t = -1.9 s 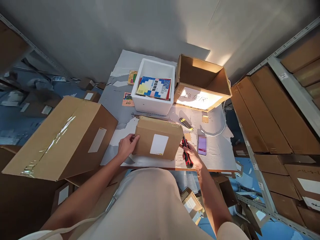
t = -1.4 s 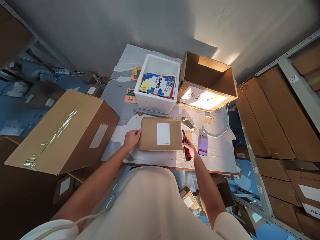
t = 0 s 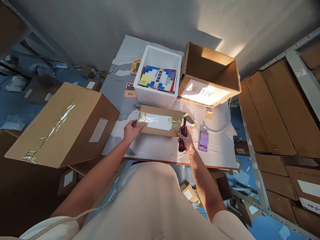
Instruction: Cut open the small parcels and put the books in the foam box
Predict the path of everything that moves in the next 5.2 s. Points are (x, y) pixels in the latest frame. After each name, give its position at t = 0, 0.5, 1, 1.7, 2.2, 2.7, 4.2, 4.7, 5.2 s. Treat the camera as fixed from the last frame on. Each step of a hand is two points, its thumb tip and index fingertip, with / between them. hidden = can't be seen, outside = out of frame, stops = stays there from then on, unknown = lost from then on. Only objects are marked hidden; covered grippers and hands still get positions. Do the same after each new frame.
small cardboard parcel: (159, 121) (157, 128) stops
red and black utility knife: (182, 135) (179, 145) (153, 128) (154, 128) (163, 128) (197, 137) (185, 141) (199, 152) (180, 144)
left hand: (143, 125)/(138, 122) (140, 134)/(137, 127) (146, 142)/(149, 137) (147, 142)/(148, 136) (147, 142)/(148, 136) (147, 142)/(147, 136) (161, 146)/(159, 123) (161, 146)/(159, 123) (140, 118)/(140, 115)
right hand: (178, 134)/(181, 130) (174, 142)/(179, 141) (161, 137)/(152, 125) (155, 131)/(143, 127) (162, 132)/(151, 128) (202, 141)/(192, 134) (186, 144)/(183, 134) (199, 154)/(195, 146) (178, 139)/(181, 142)

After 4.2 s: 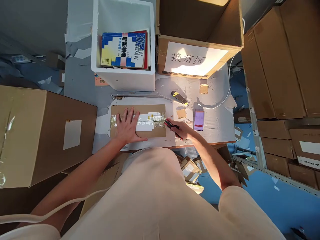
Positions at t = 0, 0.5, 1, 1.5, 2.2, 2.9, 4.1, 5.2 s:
small cardboard parcel: (138, 121) (138, 121) (139, 119) (134, 120) (139, 119) (130, 116) (131, 119) (129, 120)
red and black utility knife: (173, 127) (190, 138) (166, 134) (155, 124) (154, 150) (165, 120) (171, 130) (165, 135)
left hand: (147, 138)/(140, 112) (147, 138)/(139, 112) (114, 111)/(115, 106) (121, 138)/(119, 137) (125, 101)/(124, 91) (118, 125)/(117, 111) (133, 136)/(120, 113) (131, 139)/(131, 130)
right hand: (175, 131)/(171, 120) (189, 141)/(185, 131) (164, 128)/(169, 130) (153, 118)/(160, 116) (154, 144)/(155, 140) (163, 117)/(165, 116) (169, 137)/(161, 132) (142, 114)/(142, 105)

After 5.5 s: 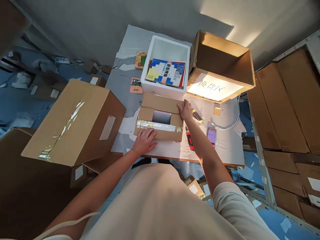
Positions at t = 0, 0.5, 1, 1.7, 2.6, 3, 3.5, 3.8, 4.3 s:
small cardboard parcel: (160, 119) (160, 123) (157, 130) (160, 124) (158, 130) (155, 128) (154, 119) stops
pink book: hidden hidden hidden hidden (157, 120) (155, 119) (168, 106) (175, 127) (161, 113)
white foam wrapping sheet: (162, 117) (162, 117) (162, 117) (162, 117) (162, 117) (156, 120) (172, 108) (177, 132) (169, 118)
left hand: (156, 143)/(157, 134) (149, 129)/(148, 119) (143, 119)/(143, 114) (154, 129)/(153, 130) (145, 141)/(139, 113) (146, 137)/(138, 111) (137, 115)/(120, 94) (169, 118)/(166, 107) (149, 119)/(149, 114)
right hand: (179, 104)/(184, 99) (173, 139)/(174, 125) (171, 158)/(167, 151) (169, 129)/(168, 130) (171, 126)/(169, 118) (171, 117)/(168, 115) (204, 100)/(199, 97) (194, 104)/(185, 106) (207, 121)/(204, 114)

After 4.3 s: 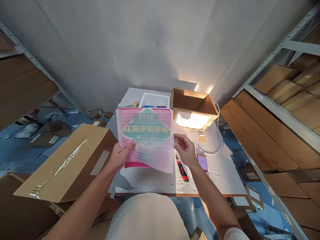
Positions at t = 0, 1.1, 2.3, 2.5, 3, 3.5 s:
pink book: (145, 139) (172, 142) (169, 167) (160, 162) (166, 150) (171, 158)
white foam wrapping sheet: (148, 140) (113, 163) stops
left hand: (134, 142)/(136, 141) (117, 177)/(116, 170) (146, 168)/(151, 167) (134, 162)/(154, 164) (144, 169)/(147, 165) (143, 167)/(149, 163)
right hand: (174, 140)/(173, 135) (178, 156)/(180, 151) (183, 132)/(178, 127) (176, 137)/(177, 134) (182, 130)/(183, 130) (195, 125)/(187, 125)

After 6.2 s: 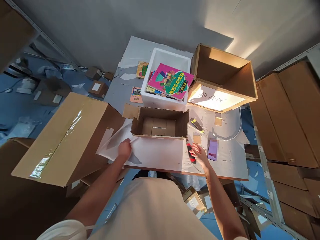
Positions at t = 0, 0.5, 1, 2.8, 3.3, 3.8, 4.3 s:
small cardboard parcel: (159, 123) (164, 122) (170, 122) outside outside outside outside
white foam wrapping sheet: (116, 142) (119, 142) (123, 142) (200, 183) (191, 215) (188, 207) (188, 207)

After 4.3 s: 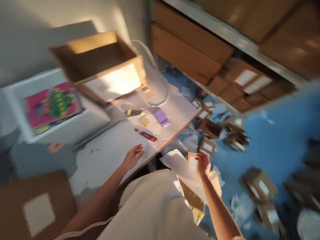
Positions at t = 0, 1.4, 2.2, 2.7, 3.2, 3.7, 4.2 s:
larger taped cardboard parcel: (35, 207) (70, 169) (111, 152) (114, 153) (111, 151) stops
left hand: (142, 147)/(141, 143) outside (51, 200)/(58, 186) (79, 202)/(76, 190) (59, 194)/(67, 188) (64, 176)/(75, 179) (79, 203)/(78, 192)
right hand: (200, 157)/(201, 154) (72, 164)/(76, 151) (128, 154)/(130, 143) (133, 154)/(133, 142) (123, 144)/(129, 146) (117, 136)/(126, 142) (133, 154)/(133, 145)

